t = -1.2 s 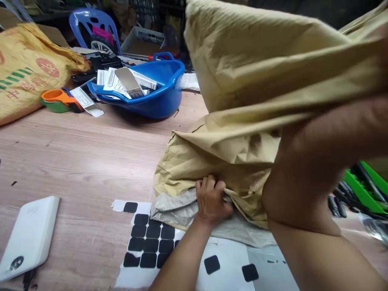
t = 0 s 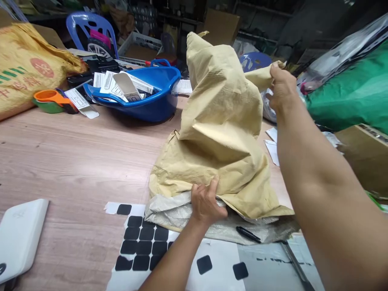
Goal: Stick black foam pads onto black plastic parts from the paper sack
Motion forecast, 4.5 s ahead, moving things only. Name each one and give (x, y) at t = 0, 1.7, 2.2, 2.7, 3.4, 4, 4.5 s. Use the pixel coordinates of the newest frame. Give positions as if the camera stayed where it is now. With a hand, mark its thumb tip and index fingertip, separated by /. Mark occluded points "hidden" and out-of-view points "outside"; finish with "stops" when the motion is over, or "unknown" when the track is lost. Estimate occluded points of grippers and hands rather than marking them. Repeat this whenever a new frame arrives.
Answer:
tan paper sack of black parts: (219, 141) (215, 144) (234, 139) (221, 134) (226, 143) (233, 152) (233, 152)
left hand: (218, 203)/(218, 175) (227, 205)/(225, 194) (234, 218)/(231, 208) (225, 205)/(220, 202) (212, 183)/(211, 177) (191, 215)/(190, 207) (201, 222)/(203, 220)
right hand: (271, 67)/(268, 71) (215, 55)/(221, 61) unknown

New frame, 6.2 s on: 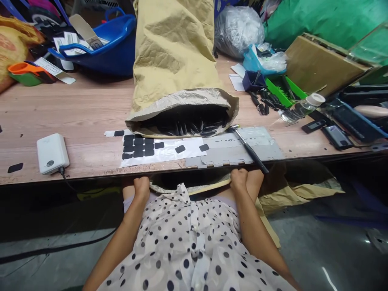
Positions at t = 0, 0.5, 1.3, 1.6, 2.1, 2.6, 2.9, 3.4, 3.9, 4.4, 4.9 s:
small mallet with black handle: (249, 149) (249, 149) (244, 145) (240, 150) (201, 161) (186, 165) (191, 164) (211, 149) stops
black plastic part: hidden hidden (158, 132) (176, 152) (174, 151) (171, 151) (173, 151) (175, 151) (194, 186) hidden hidden
left hand: (147, 173)/(146, 177) (172, 167)/(171, 172) (162, 136)/(160, 134) (175, 153)/(177, 149) (174, 153)/(175, 150) (174, 153)/(175, 151) (174, 153)/(175, 150) (175, 152)/(175, 150) (192, 183)/(193, 184) (181, 154)/(181, 158) (168, 130)/(167, 137)

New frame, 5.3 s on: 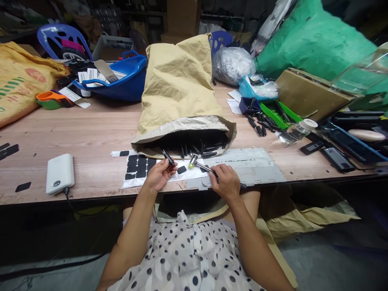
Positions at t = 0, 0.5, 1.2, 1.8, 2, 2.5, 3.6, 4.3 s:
black plastic part: (169, 158) (168, 160) (165, 159) (166, 159) (166, 159) (168, 157) (181, 166) (180, 166)
left hand: (171, 159)/(172, 160) (172, 162)/(170, 163) (169, 161)/(167, 161) (169, 159)/(169, 159) (170, 159)/(169, 161) (168, 156)/(168, 160) (180, 171)/(180, 168) (175, 169)/(177, 165)
right hand: (211, 171)/(210, 170) (211, 171)/(210, 169) (211, 171)/(210, 169) (212, 171)/(210, 170) (211, 171)/(210, 170) (211, 171)/(210, 170) (216, 177)/(212, 175) unknown

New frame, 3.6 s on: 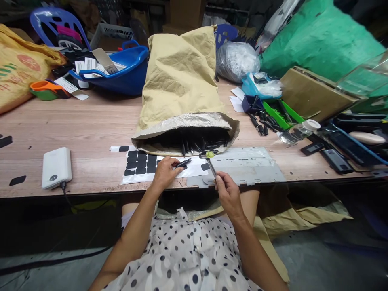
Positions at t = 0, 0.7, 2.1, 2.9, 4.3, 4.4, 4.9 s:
small mallet with black handle: (215, 175) hidden (191, 177) (209, 176) (212, 176) stops
left hand: (180, 168)/(180, 165) (175, 166)/(177, 162) (178, 166)/(178, 162) (177, 167)/(178, 160) (185, 156)/(182, 156) (183, 149)/(180, 151) (181, 157)/(180, 159)

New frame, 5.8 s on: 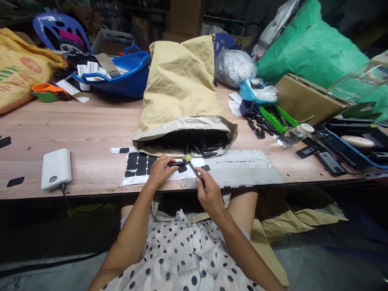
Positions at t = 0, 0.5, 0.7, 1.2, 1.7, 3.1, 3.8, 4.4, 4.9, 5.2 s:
small mallet with black handle: (199, 177) (191, 176) (194, 176) (211, 177) (215, 177) (208, 179) (196, 177) (198, 177) (210, 179) (212, 179)
black plastic part: (177, 164) (177, 164) (177, 164) (179, 166) (197, 209) hidden hidden hidden hidden hidden
black plastic part: hidden hidden hidden hidden hidden (182, 167) (180, 166) (181, 166) (183, 165) (190, 184)
left hand: (175, 167)/(177, 164) (176, 167)/(177, 165) (176, 167)/(177, 164) (176, 168)/(177, 167) (191, 208)/(193, 207) (181, 168)/(182, 165) (181, 168)/(183, 167) (181, 168)/(183, 165) (181, 168)/(182, 164) (187, 187)/(189, 185)
right hand: (197, 179)/(193, 167) (191, 179)/(183, 165) (193, 178)/(187, 165) (204, 166)/(204, 161) (208, 163)/(210, 162) (199, 170)/(195, 167) (192, 177)/(184, 165) (195, 175)/(189, 164) (203, 165)/(203, 161) (210, 162)/(210, 153)

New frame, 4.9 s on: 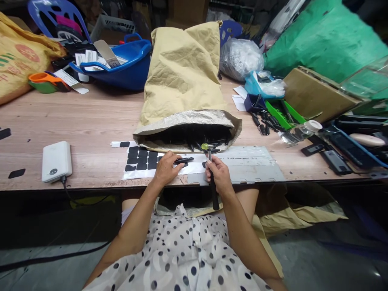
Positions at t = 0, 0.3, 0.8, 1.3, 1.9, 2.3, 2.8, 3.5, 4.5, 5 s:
small mallet with black handle: (212, 175) (213, 175) (212, 175) (211, 174) (211, 175) (210, 175) (204, 175) (196, 174) (211, 174) (214, 172)
black plastic part: (184, 161) (191, 180) hidden hidden hidden hidden hidden hidden hidden hidden
left hand: (182, 163)/(183, 159) (188, 182)/(189, 180) (178, 204)/(180, 203) (194, 150)/(189, 147) (175, 165)/(179, 160) (182, 164)/(183, 160) (182, 163)/(183, 159) (179, 164)/(181, 162) (184, 168)/(186, 166) (185, 199)/(185, 198)
right hand: (204, 160)/(205, 157) (211, 158)/(212, 149) (208, 158)/(209, 148) (209, 158)/(208, 148) (208, 158)/(208, 148) (205, 161)/(204, 150) unknown

